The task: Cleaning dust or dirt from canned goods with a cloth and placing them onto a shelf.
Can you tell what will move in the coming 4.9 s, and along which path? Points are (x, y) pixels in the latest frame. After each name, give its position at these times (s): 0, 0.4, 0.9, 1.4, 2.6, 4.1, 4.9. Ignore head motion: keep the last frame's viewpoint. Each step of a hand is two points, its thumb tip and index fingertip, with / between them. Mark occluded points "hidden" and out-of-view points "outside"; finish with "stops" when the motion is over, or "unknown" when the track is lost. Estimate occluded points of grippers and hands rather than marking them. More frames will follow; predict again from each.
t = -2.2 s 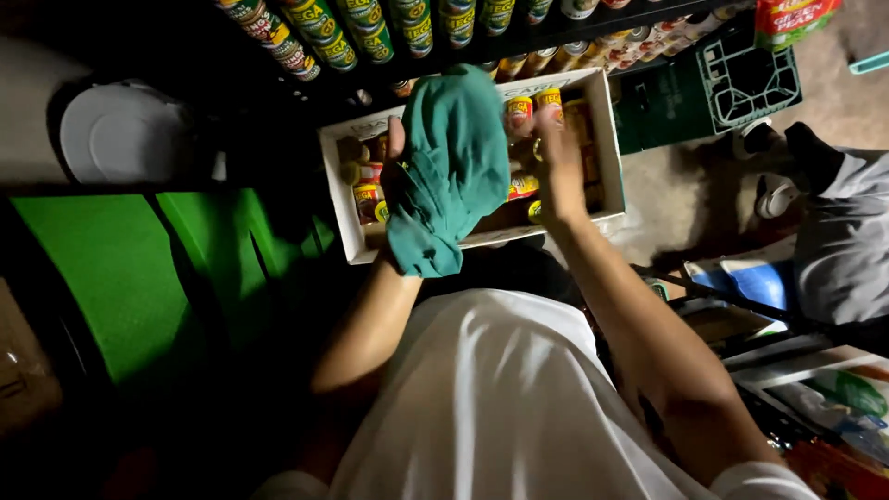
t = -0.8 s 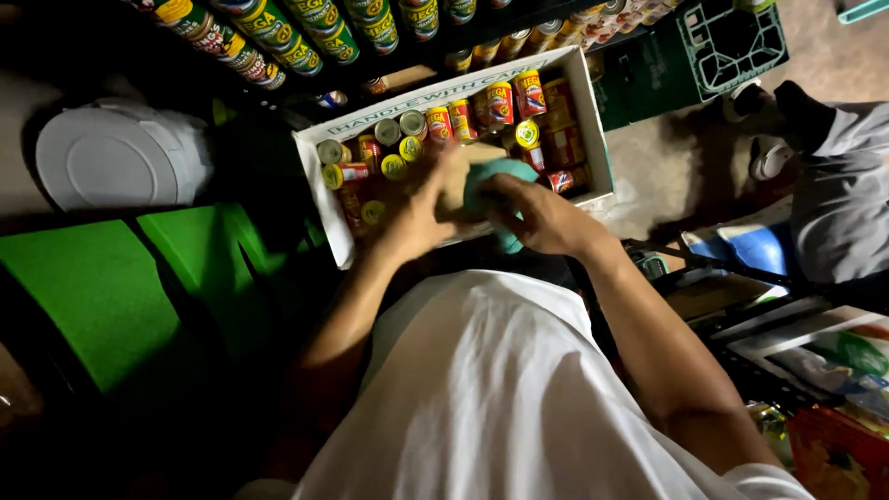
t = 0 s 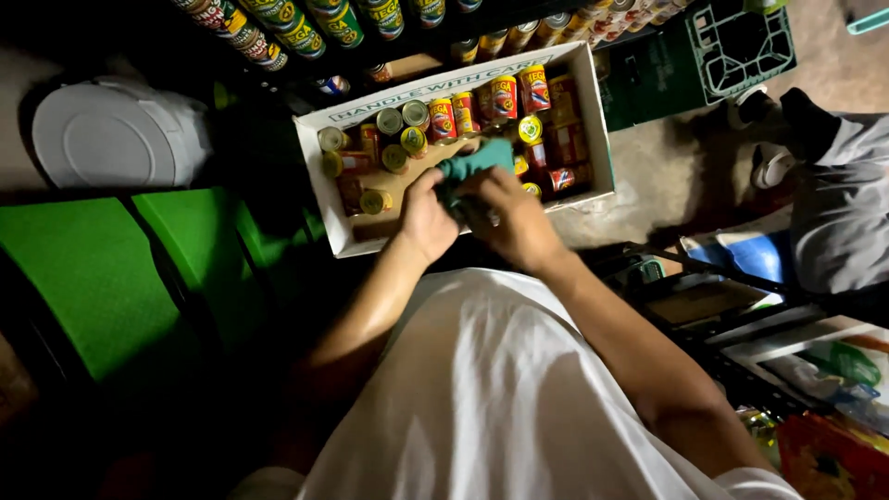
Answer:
green cloth: (475, 169) (444, 162) (467, 187) (455, 204) (485, 142) (482, 159) (517, 132)
red and yellow sardine can: (394, 158) (394, 158) (394, 158) (394, 158) (416, 161) hidden hidden
left hand: (443, 166)/(456, 168) (412, 171)/(418, 154) (432, 182)/(450, 133) (429, 179)/(428, 156) (420, 167)/(432, 158) (445, 99)/(475, 86) (463, 126)/(496, 127)
right hand: (472, 214)/(465, 193) (451, 218)/(448, 202) (510, 132)/(502, 120) (467, 191)/(470, 188) (487, 155)/(482, 118) (471, 190)/(472, 114) (498, 173)/(502, 93)

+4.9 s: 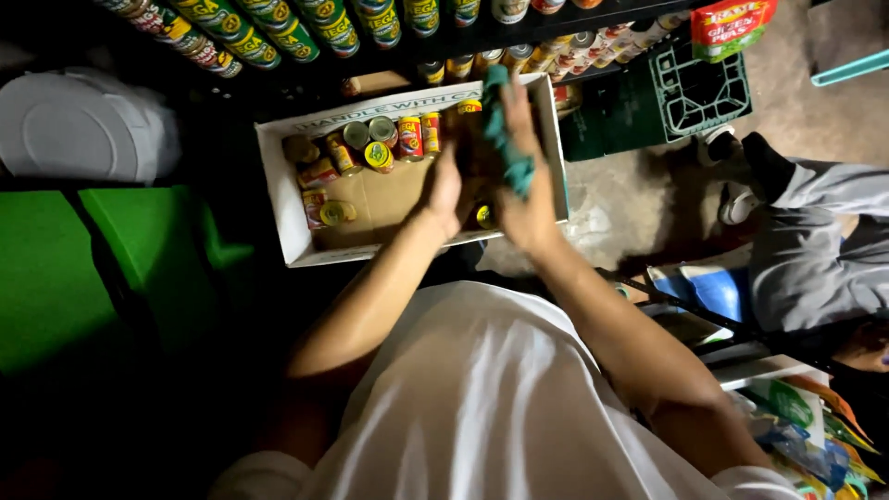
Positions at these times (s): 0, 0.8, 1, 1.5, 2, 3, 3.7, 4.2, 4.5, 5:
green cloth: (506, 132) (486, 183) (530, 136) (521, 130) (493, 144) (520, 171) (567, 132) (530, 154) (509, 131) (475, 158)
red and yellow sardine can: hidden (475, 127) (494, 165) (492, 155) (468, 154) (471, 127) (485, 116) (512, 127) (475, 137) (359, 124)
left hand: (450, 131)/(481, 135) (465, 107)/(460, 108) (484, 132)/(498, 144) (471, 130)/(501, 126) (452, 113)/(481, 118) (458, 115)/(469, 129) (493, 132)/(471, 111) (493, 151)/(503, 86) (459, 138)/(481, 76) (422, 113)/(370, 41)
right hand: (485, 171)/(492, 94) (493, 215)/(481, 142) (513, 157)/(518, 92) (505, 157)/(516, 92) (496, 179)/(490, 106) (493, 185)/(514, 153) (548, 141)/(566, 118) (492, 181)/(516, 128) (477, 158)/(494, 110) (451, 139)/(473, 138)

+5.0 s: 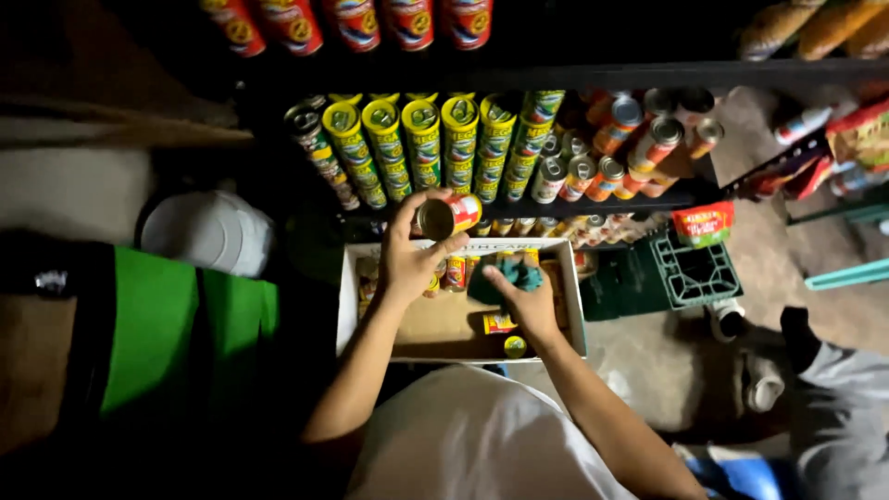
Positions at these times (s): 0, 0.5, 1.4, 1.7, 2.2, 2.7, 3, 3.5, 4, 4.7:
green cloth: (506, 281) (539, 258) outside outside outside outside outside outside outside outside
red and yellow sardine can: (447, 217) (479, 187) outside outside outside outside outside outside outside outside
left hand: (472, 236)/(445, 195) (453, 183)/(469, 185) (566, 9)/outside (570, 1)/outside (569, 17)/outside (578, 19)/outside (575, 17)/outside (566, 26)/outside (532, 28)/(541, 4) (543, 13)/outside
right hand: (488, 265)/(505, 266) (512, 231)/(526, 201) outside outside outside outside outside outside outside outside

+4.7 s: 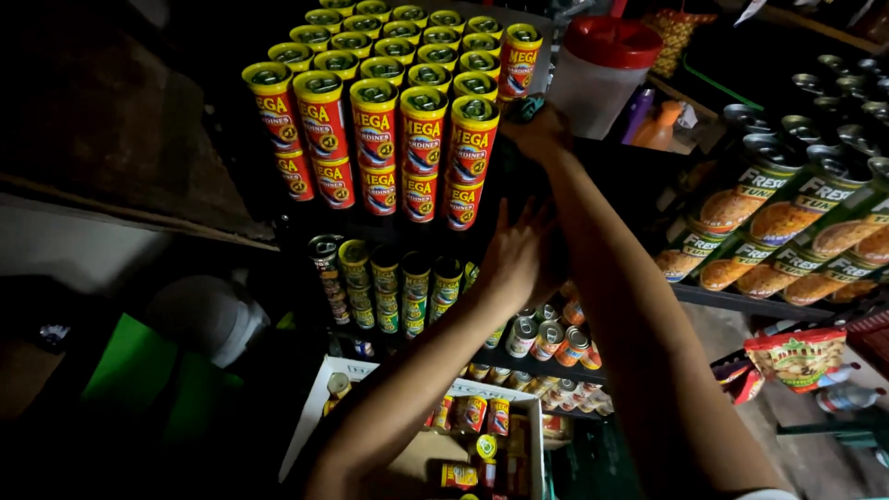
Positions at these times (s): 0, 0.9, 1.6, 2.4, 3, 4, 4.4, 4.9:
green cloth: (526, 110) (561, 146) (539, 493) outside (461, 473) (497, 473) (491, 465) (477, 456)
red and yellow sardine can: hidden hidden hidden (392, 436) hidden hidden (462, 477) (464, 467)
left hand: (546, 244)/(560, 220) (561, 260)/(562, 223) (404, 438)/(416, 415) (405, 444)/(385, 434) (444, 437)/(449, 437) (461, 449)/(483, 443) (457, 440)/(476, 445) (453, 434)/(474, 431)
right hand: (488, 123)/(513, 111) (537, 167)/(556, 104) (540, 468)/(543, 485) outside/(510, 489) outside/(452, 450) (474, 488)/(489, 442) (470, 487)/(483, 440) (460, 481)/(468, 430)

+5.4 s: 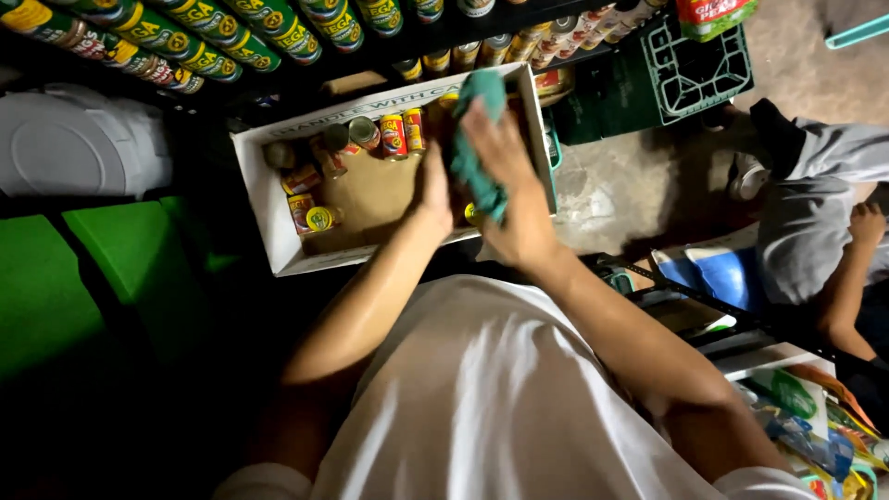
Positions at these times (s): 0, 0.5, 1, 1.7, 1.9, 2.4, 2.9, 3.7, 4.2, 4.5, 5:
green cloth: (479, 143) (489, 182) (504, 187) (500, 188) (503, 185) (503, 199) (512, 181) (493, 173) (478, 184) (482, 176) (395, 200)
red and yellow sardine can: (462, 145) (460, 133) (453, 134) (447, 135) (428, 130) (466, 161) (468, 167) (453, 170) (448, 176) (441, 179) (373, 190)
left hand: (433, 127)/(457, 126) (435, 113)/(453, 124) (441, 119)/(450, 126) (439, 126)/(435, 124) (451, 135)/(417, 108) (475, 182)/(485, 135) (482, 185)/(485, 141) (459, 187)/(461, 152) (455, 184)/(468, 147) (445, 194)/(448, 153) (381, 194)/(348, 166)
right hand: (484, 205)/(466, 122) (479, 204)/(480, 164) (491, 210)/(498, 166) (481, 205)/(494, 162) (483, 207)/(495, 163) (488, 210)/(498, 170) (498, 190)/(506, 154) (486, 203)/(491, 168) (468, 207)/(479, 174) (473, 190)/(477, 153) (408, 229)/(421, 173)

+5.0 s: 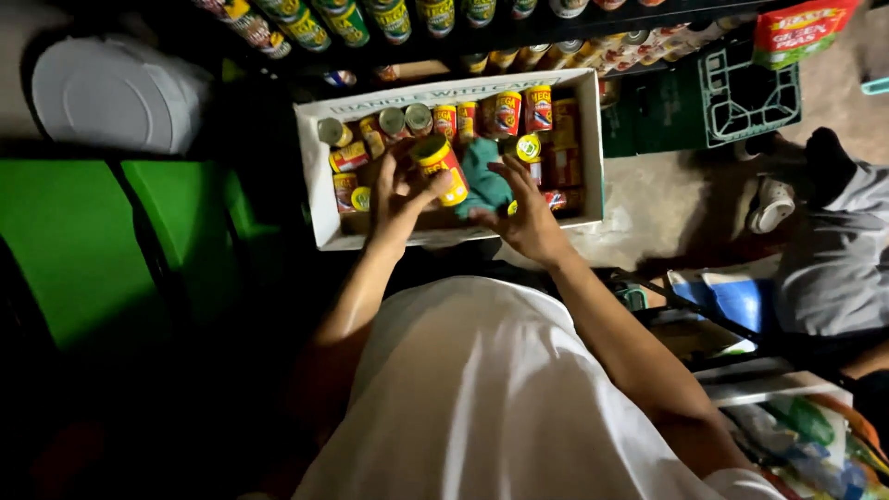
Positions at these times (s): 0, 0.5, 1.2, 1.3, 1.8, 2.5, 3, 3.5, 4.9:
green cloth: (483, 181) (459, 212) (459, 212) (459, 212) (459, 212) (459, 212) (450, 148) (438, 205) (476, 95)
red and yellow sardine can: (440, 171) (440, 175) outside outside hidden hidden hidden hidden hidden
red and yellow sardine can: (392, 124) (392, 124) (392, 124) (392, 124) (392, 124) (392, 124) (392, 124) (374, 111) hidden
left hand: (451, 176)/(420, 143) (421, 145)/(446, 150) (611, 39)/outside outside unknown
right hand: (466, 215)/(489, 163) (460, 203)/(466, 175) (550, 85)/(599, 7) outside unknown

